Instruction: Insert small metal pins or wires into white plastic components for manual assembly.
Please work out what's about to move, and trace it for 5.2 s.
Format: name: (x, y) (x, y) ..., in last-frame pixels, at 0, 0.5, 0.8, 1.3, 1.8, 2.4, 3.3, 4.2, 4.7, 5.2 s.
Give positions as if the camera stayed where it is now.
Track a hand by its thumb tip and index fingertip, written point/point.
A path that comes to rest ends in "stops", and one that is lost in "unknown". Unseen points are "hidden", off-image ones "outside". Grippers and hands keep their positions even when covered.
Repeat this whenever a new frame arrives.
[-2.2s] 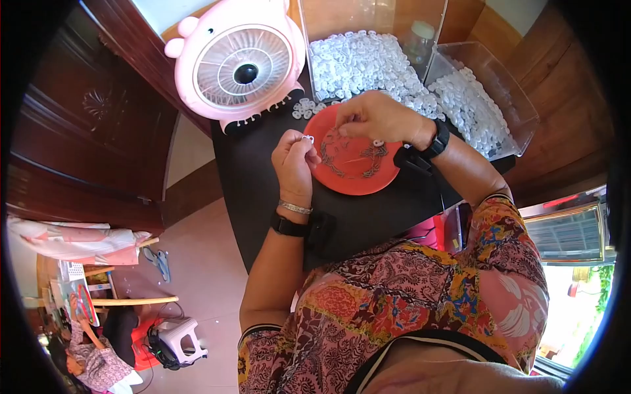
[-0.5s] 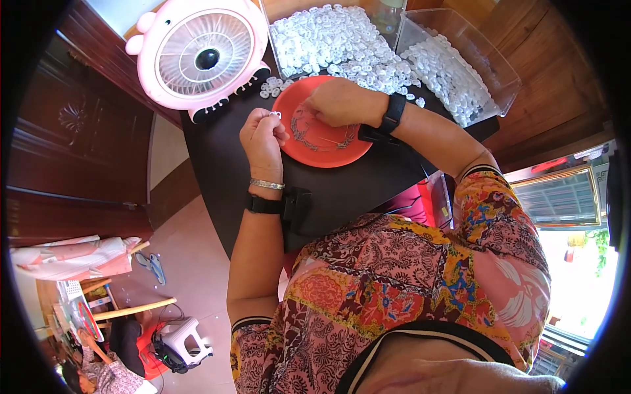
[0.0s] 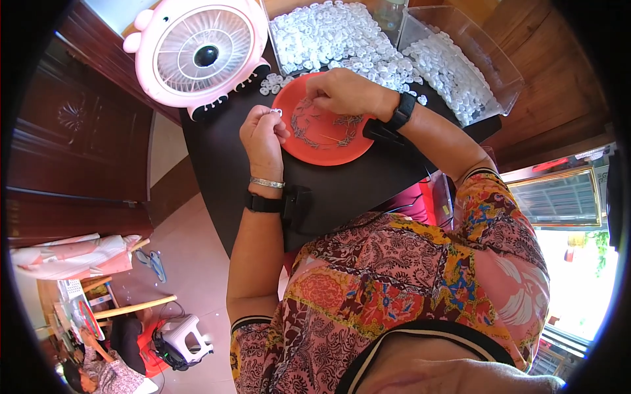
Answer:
white oval plastic component: (276, 111) (276, 112) (277, 112) (306, 108) (325, 115) (317, 125) (300, 119) (304, 119) stops
left hand: (273, 114)/(276, 118) (274, 114)/(277, 119) (274, 114)/(277, 118) (303, 114)/(303, 114) (324, 120)/(323, 123) (312, 126)/(317, 132) (297, 120)/(304, 127) (303, 121)/(305, 129) stops
right hand: (317, 102)/(314, 98) (310, 115)/(308, 111) (312, 106)/(307, 100) (320, 93)/(314, 90) (321, 103)/(314, 100) (315, 117)/(312, 113) (312, 119)/(311, 118) (316, 116)/(318, 117) stops

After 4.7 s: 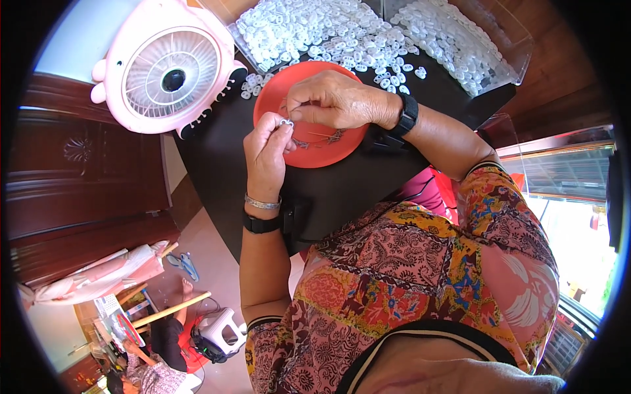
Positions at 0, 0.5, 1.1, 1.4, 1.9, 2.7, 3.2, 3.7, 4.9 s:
white oval plastic component: (287, 122) (288, 122) (294, 124) (293, 124) (276, 118) (272, 122) (276, 120) (288, 123) (279, 122)
white oval plastic component: hidden hidden hidden hidden hidden hidden hidden (305, 57) (285, 108)
small metal pin: hidden hidden hidden hidden (277, 112) (272, 115) (278, 114) (290, 117) (280, 116)
left hand: (288, 125)/(288, 134) (289, 126)/(290, 134) (294, 127)/(295, 136) (293, 125)/(294, 134) (276, 120)/(281, 127) (270, 122)/(276, 128) (272, 123)/(279, 130) (285, 124)/(293, 130) (276, 123)/(284, 129)
right hand: (297, 117)/(301, 115) (301, 115)/(304, 114) (300, 119)/(306, 118) (298, 121)/(306, 119) (326, 136)/(327, 122) (315, 139)/(316, 129) (342, 58)/(345, 56) (318, 58)/(314, 54) (290, 105)/(283, 104)

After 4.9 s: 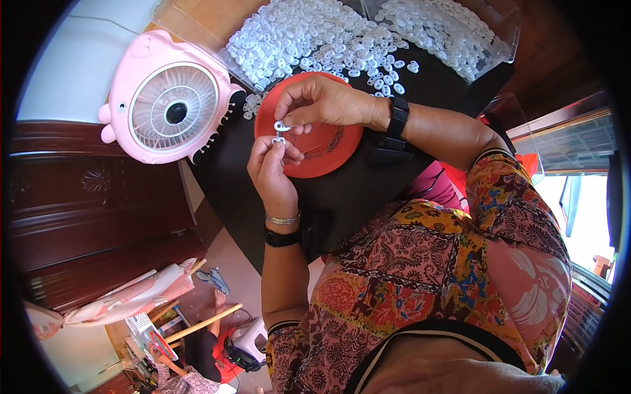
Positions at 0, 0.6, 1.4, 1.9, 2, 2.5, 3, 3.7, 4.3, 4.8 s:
white oval plastic component: (282, 126) (281, 131) (279, 136) (281, 137) (282, 137) (288, 140) (288, 138) (287, 137) hidden hidden
left hand: (276, 141)/(284, 146) (281, 142)/(288, 147) (277, 143)/(286, 140) (278, 141)/(290, 137) (279, 141)/(291, 138) (274, 141)/(292, 138) (276, 143)/(295, 137) (272, 143)/(287, 148) (305, 138)/(313, 146) (316, 142)/(322, 153)
right hand: (286, 122)/(279, 123) (286, 129)/(280, 128) (290, 148)/(284, 138) (296, 151)/(285, 137) (295, 151)/(281, 137) (294, 153)/(286, 140) (295, 154)/(289, 142) (293, 157)/(283, 142) outside (337, 107)/(329, 99)

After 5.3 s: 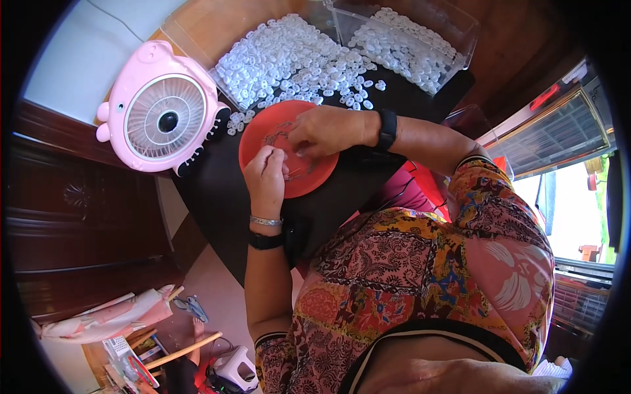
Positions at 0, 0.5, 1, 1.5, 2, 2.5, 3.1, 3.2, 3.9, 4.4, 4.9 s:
left hand: (278, 149)/(285, 159) (262, 151)/(265, 160) (264, 150)/(271, 157) (259, 147)/(272, 149) (256, 150)/(269, 154) (252, 146)/(268, 149) (250, 146)/(257, 152) (249, 147)/(257, 153) (246, 149)/(254, 154) (251, 150)/(261, 155) (255, 149)/(263, 152)
right hand: (305, 150)/(301, 142) (314, 93)/(314, 92) (312, 91)/(312, 87) (260, 145)/(264, 139) (270, 152)/(262, 147) (269, 150)/(262, 145) (264, 150)/(254, 145) (265, 151)/(255, 146) (276, 149)/(270, 145) (269, 141)/(267, 136) (259, 141)/(258, 141)

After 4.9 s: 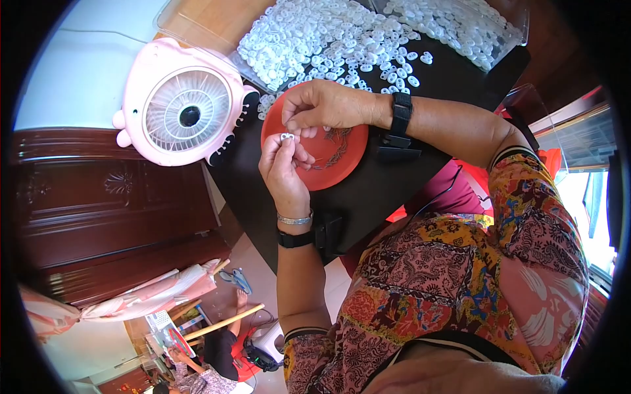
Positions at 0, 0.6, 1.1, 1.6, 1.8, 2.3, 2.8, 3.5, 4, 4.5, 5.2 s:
white oval plastic component: (326, 128) (326, 128) (326, 128) (326, 128) (326, 128) (326, 128) (326, 128) (308, 134) (295, 139) (287, 137) (286, 126)
small metal pin: (288, 130) hidden hidden hidden hidden hidden (291, 130) (288, 129) (275, 133) (275, 133) (286, 130)
right hand: (290, 129)/(290, 128) (290, 133)/(289, 133) (290, 130)/(291, 131) (288, 127)/(291, 130) (290, 131)/(292, 132) (294, 135)/(294, 133) (291, 120)/(291, 121) (321, 127)/(319, 119) (294, 135)/(288, 137) (295, 142)/(285, 140) (289, 123)/(281, 122)

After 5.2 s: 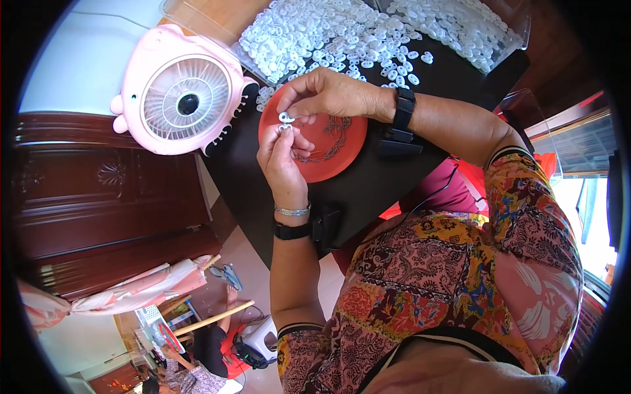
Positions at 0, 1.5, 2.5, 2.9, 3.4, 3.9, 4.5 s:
right hand: (289, 115)/(281, 114) (292, 114)/(286, 115) (294, 123)/(287, 121) stops

